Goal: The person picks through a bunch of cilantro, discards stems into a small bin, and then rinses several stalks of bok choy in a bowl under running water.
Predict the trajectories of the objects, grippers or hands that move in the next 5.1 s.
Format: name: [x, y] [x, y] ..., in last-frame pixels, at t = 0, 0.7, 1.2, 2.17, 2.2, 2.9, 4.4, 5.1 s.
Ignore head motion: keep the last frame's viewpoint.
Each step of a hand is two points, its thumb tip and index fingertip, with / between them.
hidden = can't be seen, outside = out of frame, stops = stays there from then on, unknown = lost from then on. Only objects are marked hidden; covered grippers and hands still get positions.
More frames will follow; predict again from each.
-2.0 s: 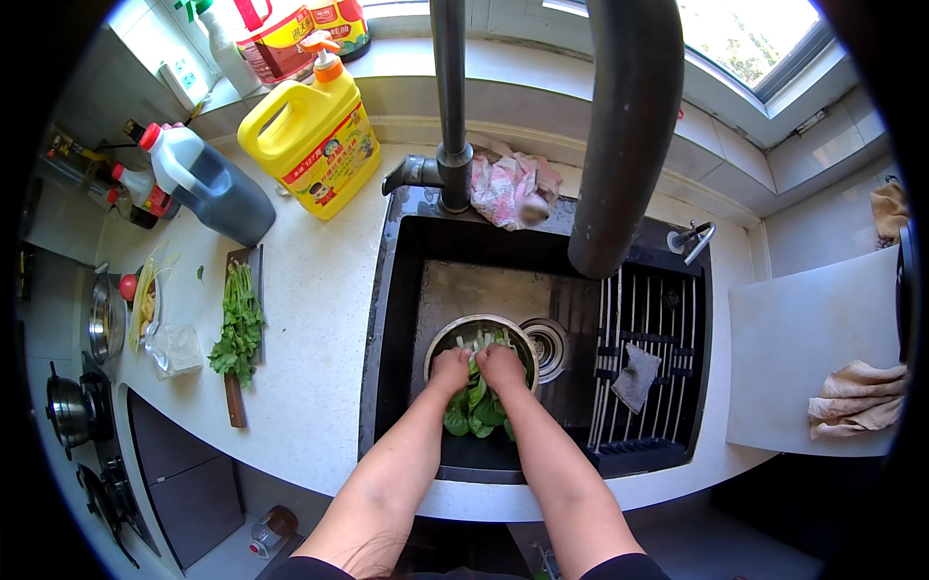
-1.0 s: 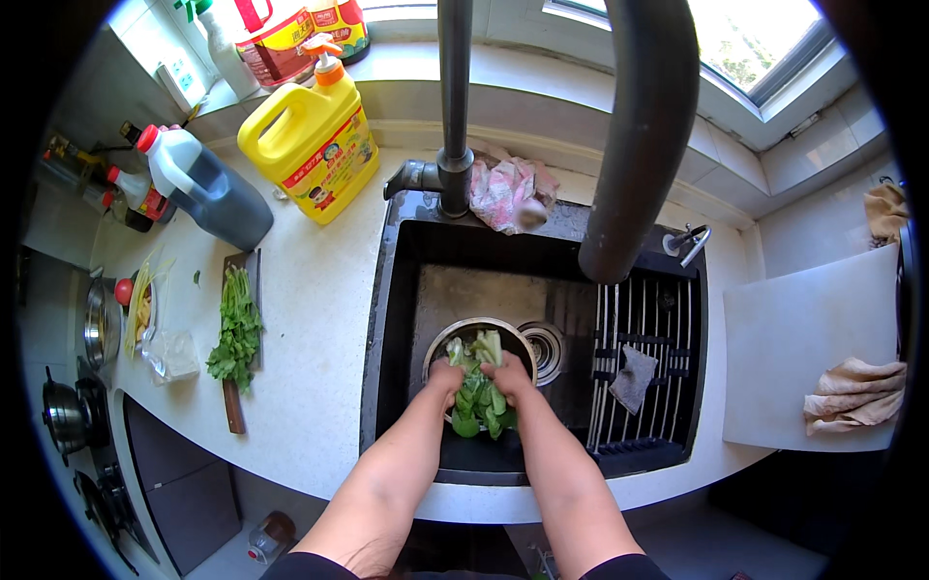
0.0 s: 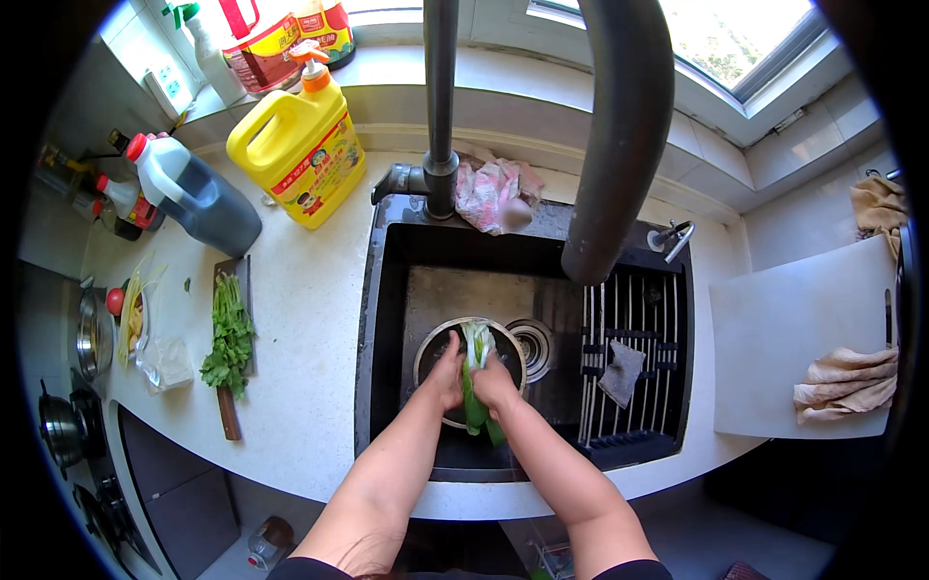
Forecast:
bunch of bok choy: [476, 377] [474, 379] [469, 380] [464, 379] [464, 379] [483, 375] [469, 383] [497, 364]
left hand: [455, 334]/[482, 352] [456, 350]/[445, 350] [449, 352]/[443, 350] [451, 354]/[452, 354] [452, 353]/[454, 355] [467, 348]/[464, 348] [443, 351]/[449, 360] [483, 344]/[486, 322]
right hand: [468, 367]/[480, 352] [484, 352]/[490, 359] [471, 349]/[486, 352] [465, 368]/[489, 349] [463, 371]/[484, 351] [502, 312]/[494, 310] [475, 350]/[485, 351] [501, 346]/[494, 319]

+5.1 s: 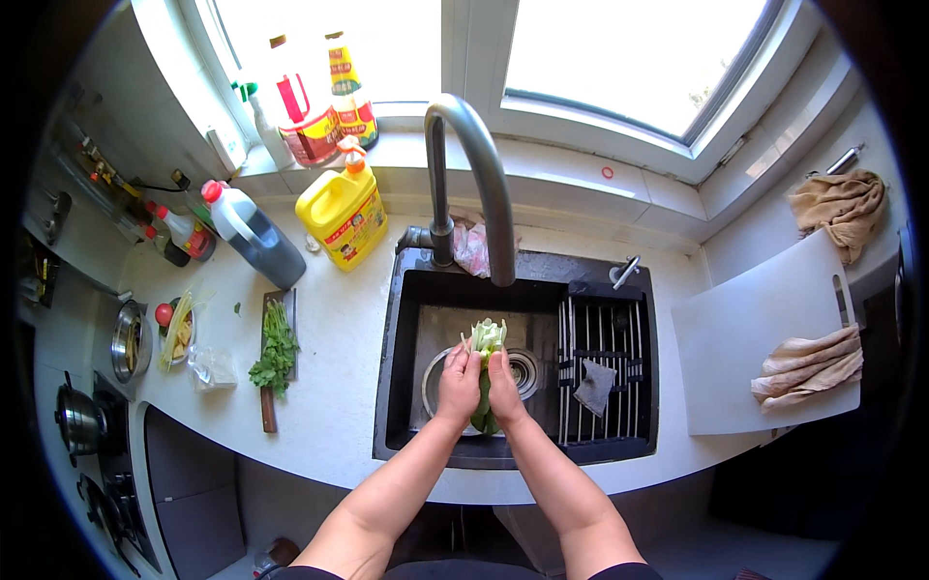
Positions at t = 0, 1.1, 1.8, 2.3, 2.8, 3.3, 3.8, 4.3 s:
bunch of bok choy: [485, 371] [502, 362] [515, 360] [501, 371] [518, 378] [536, 383] [545, 369] [536, 373]
stainless steel bowl: [463, 386] [463, 386] [463, 386] [463, 386] [466, 391] [478, 381] [465, 335] [469, 319]
left hand: [474, 356]/[477, 341] [476, 372]/[474, 337] [431, 367]/[436, 359] [468, 362]/[468, 352] [433, 399]/[432, 399] [445, 400]/[444, 397] [424, 361]/[418, 340] [412, 338]/[418, 316]
right hand: [487, 355]/[483, 339] [500, 335]/[502, 328] [523, 334]/[525, 331] [501, 350]/[506, 344] [521, 356]/[528, 349] [547, 361]/[551, 357] [556, 347]/[559, 342] [546, 352]/[554, 341]

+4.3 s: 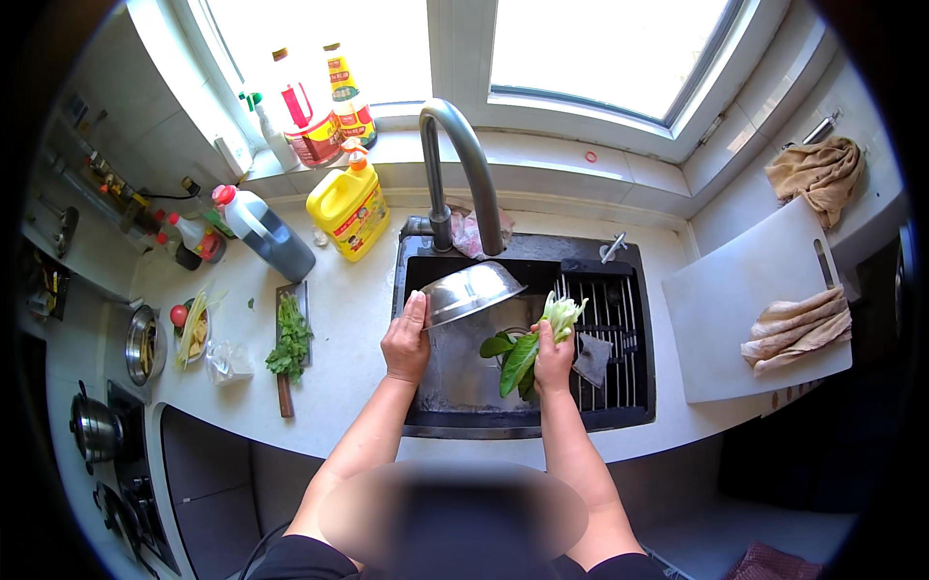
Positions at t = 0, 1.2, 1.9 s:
bunch of bok choy: [534, 344] [469, 358] [466, 344]
stainless steel bowl: [469, 294] [469, 351] [468, 338]
left hand: [418, 316]/[423, 294] [444, 374]/[445, 370] [446, 351]/[426, 343]
right hand: [542, 324]/[550, 313] [510, 323]/[504, 321] [490, 327]/[487, 329]

